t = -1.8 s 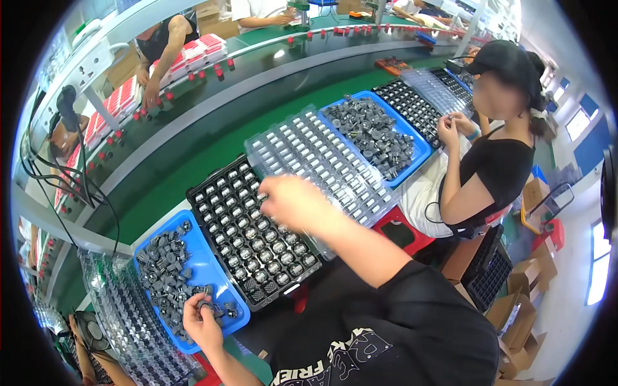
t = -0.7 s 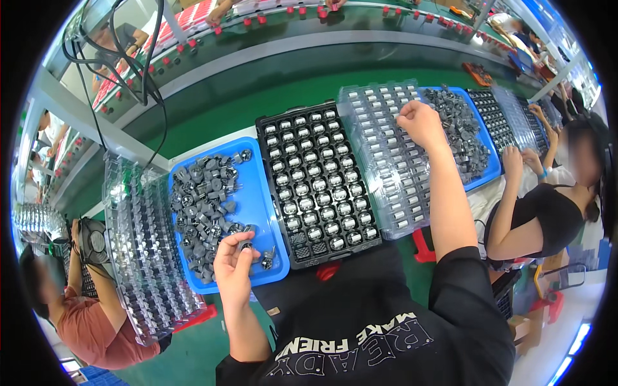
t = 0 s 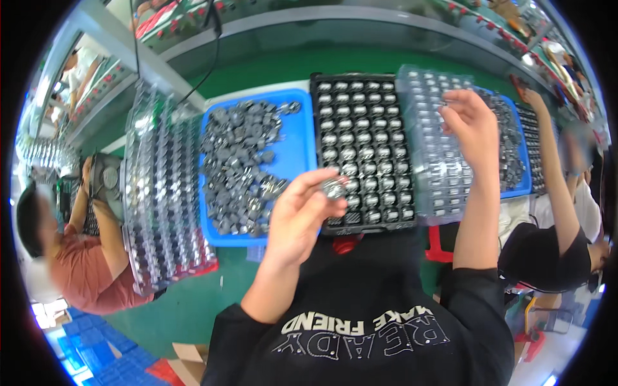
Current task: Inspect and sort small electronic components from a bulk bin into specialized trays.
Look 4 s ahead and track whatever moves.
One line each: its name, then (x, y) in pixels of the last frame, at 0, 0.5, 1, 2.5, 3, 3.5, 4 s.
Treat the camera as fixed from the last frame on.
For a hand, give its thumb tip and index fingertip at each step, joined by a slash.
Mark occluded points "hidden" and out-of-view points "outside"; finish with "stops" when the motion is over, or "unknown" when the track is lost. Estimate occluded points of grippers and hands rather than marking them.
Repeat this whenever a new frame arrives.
gray two-pin plug base: (333, 189) (362, 203) (363, 205) (353, 218) stops
gray two-pin plug base: hidden hidden hidden (271, 184) (272, 188) (317, 177) (339, 189)
small silver metal component: (445, 104) (376, 203) (370, 207) (353, 217) stops
small silver metal component: hidden hidden hidden hidden hidden (440, 120) (350, 191)
left hand: (319, 193)/(328, 172) (349, 204)/(355, 186) (349, 214)/(349, 193) (280, 189)/(273, 172) (285, 190)/(273, 175) (304, 181)/(315, 154) (332, 196)/(340, 164)
right hand: (442, 114)/(441, 106) (375, 212)/(385, 188) (363, 224)/(378, 196) (423, 155)/(429, 142) (442, 133)/(444, 126) (439, 128)/(439, 119) (342, 209)/(353, 184)

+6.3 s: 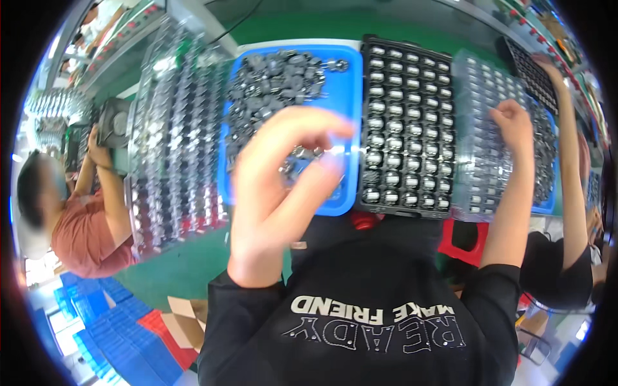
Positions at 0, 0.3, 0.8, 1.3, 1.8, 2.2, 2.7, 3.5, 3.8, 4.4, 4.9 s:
gray two-pin plug base: hidden hidden (309, 137) (382, 178) (382, 198) (378, 204) (369, 251) hidden hidden (372, 181) (372, 181)
small silver metal component: hidden hidden (488, 116) (405, 186) (390, 196) (385, 203) (374, 250) hidden hidden (372, 181) (372, 181)
left hand: (334, 177)/(337, 151) (315, 156)/(314, 139) (309, 145)/(318, 125) (377, 192)/(380, 144) (374, 211)/(382, 171) (369, 219)/(380, 183) (364, 259)/(367, 233) (365, 238)/(366, 225) (388, 240)/(391, 223) (354, 220)/(358, 200) (318, 224)/(315, 229)
right hand: (493, 113)/(498, 113) (495, 119)/(495, 112) (490, 119)/(486, 115) (398, 198)/(414, 175) (385, 209)/(403, 190) (379, 217)/(396, 198) (365, 260)/(380, 240) (375, 185)/(377, 180) (373, 186)/(375, 177) (436, 200)/(440, 193) (415, 200)/(413, 194)

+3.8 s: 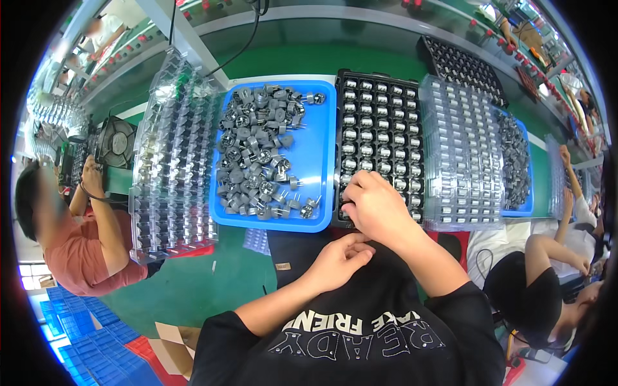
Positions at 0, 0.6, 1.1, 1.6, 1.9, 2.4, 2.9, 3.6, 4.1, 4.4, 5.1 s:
black tray filled with assembled parts: (380, 143) (380, 143) (380, 143) (380, 143) (380, 143) (380, 143) (374, 148) (378, 143) (368, 147) (381, 142) (392, 116)
gray two-pin plug base: (365, 213) (365, 213) (365, 213) (365, 213) (365, 213) (365, 213) (361, 213) (364, 211) (367, 209) (368, 208) (349, 171)
gray two-pin plug base: (348, 212) (348, 212) (348, 212) (348, 212) (348, 212) (348, 212) (343, 212) (346, 210) (349, 208) (350, 207) (329, 162)
gray two-pin plug base: hidden (347, 197) (347, 197) (347, 197) (347, 197) (347, 197) (344, 196) (347, 194) (349, 193) (350, 192) (339, 146)
small silver metal component: (365, 213) (365, 213) (365, 213) (365, 213) (365, 213) (365, 213) (361, 213) (364, 211) (367, 209) (368, 208) (349, 171)
small silver metal component: (348, 212) (348, 212) (348, 212) (348, 212) (348, 212) (348, 212) (343, 212) (346, 210) (349, 208) (350, 207) (329, 162)
small silver metal component: hidden (347, 197) (347, 197) (347, 197) (347, 197) (347, 197) (344, 196) (347, 194) (349, 193) (350, 192) (339, 146)
left hand: (367, 254)/(370, 239) (334, 234)/(337, 217) (302, 243)/(300, 248) (275, 289)/(264, 286) (285, 270)/(275, 261) (373, 247)/(376, 240) (380, 216)/(383, 228) (392, 208)/(393, 221) (383, 213)/(386, 223) (387, 211)/(391, 223) (373, 183)/(371, 201)
right hand: (351, 205)/(352, 196) (409, 212)/(412, 206) (389, 214)/(387, 209) (322, 249)/(316, 243) (349, 247)/(347, 238) (393, 172)/(392, 161) (396, 81)/(385, 75) (400, 78)/(393, 73) (390, 77)/(387, 75) (402, 75)/(398, 69) (453, 56)/(447, 47)

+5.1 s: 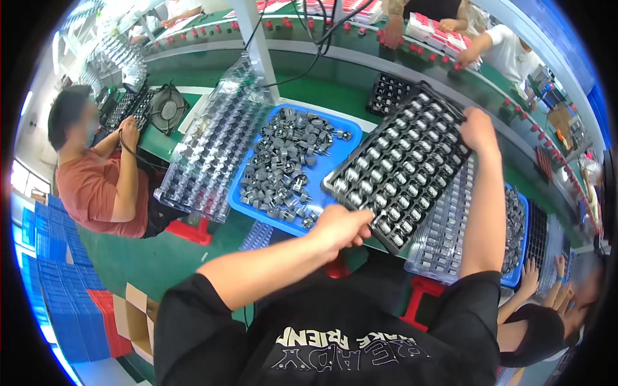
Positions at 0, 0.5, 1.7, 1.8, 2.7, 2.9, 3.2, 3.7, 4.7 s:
black tray filled with assembled parts: (404, 166) (408, 95) (384, 89) (380, 84) (354, 76) stops
empty black compartment tray: hidden hidden hidden hidden outside outside outside outside (383, 173)
left hand: (371, 214)/(366, 229) (360, 73)/(347, 71) (380, 93)/(363, 100) (383, 94)/(366, 102) (344, 224)/(383, 188) (339, 217)/(378, 181) (346, 222)/(386, 188) (356, 261)/(381, 232) (301, 219)/(317, 200)
right hand: (469, 124)/(466, 116) (469, 118)/(470, 123) (384, 195)/(391, 183) (368, 228)/(375, 212) (418, 380)/outside (417, 380)/(414, 385) outside outside (338, 243)/(341, 237)

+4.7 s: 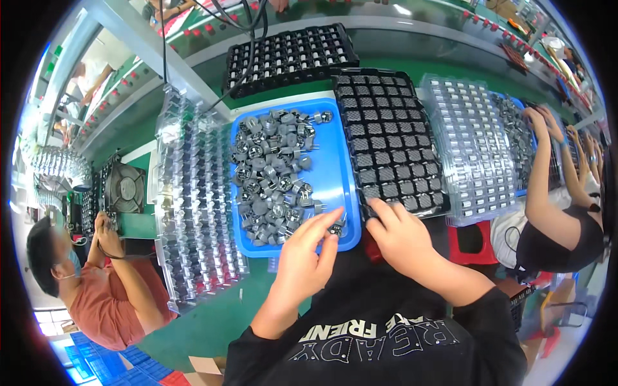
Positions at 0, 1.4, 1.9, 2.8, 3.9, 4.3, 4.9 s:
gray two-pin plug base: hidden hidden hidden (310, 168) (374, 221) (373, 228) (376, 225)
left hand: (331, 235)/(338, 208) (356, 200)/(360, 174) (306, 168)/(307, 146) (321, 178)/(315, 159) (369, 231)/(366, 199) (370, 238)/(365, 207) (359, 242)/(350, 219)
right hand: (377, 236)/(377, 228) (476, 175)/(479, 166) (501, 175)/(504, 161) (472, 211)/(477, 207) (377, 231)/(384, 209) (377, 240)/(383, 220) (391, 228)/(392, 225)

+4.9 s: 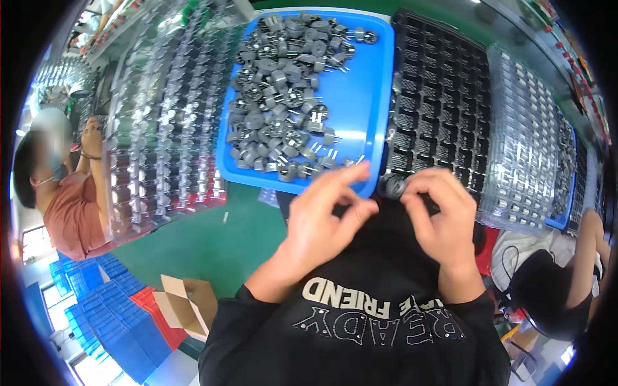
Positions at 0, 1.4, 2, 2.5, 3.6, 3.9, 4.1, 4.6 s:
gray two-pin plug base: (393, 186) (399, 174) stops
gray two-pin plug base: hidden (323, 153) (350, 156) (368, 173) (377, 214) (377, 216) (382, 217) (432, 174)
small silver metal component: hidden hidden hidden (442, 189) (385, 212) (384, 214) hidden hidden
left hand: (366, 201)/(364, 167) (327, 169)/(328, 118) (354, 183)/(351, 129) (345, 172)/(374, 152) (361, 219)/(383, 196) (359, 221)/(381, 198) (372, 224)/(385, 201) (292, 151)/(294, 120)
right hand: (411, 197)/(414, 193) (519, 156)/(527, 158) (526, 164)/(526, 157) (449, 198)/(455, 180) (375, 233)/(388, 207) (375, 236)/(388, 211) (379, 234)/(393, 212) (442, 181)/(446, 178)

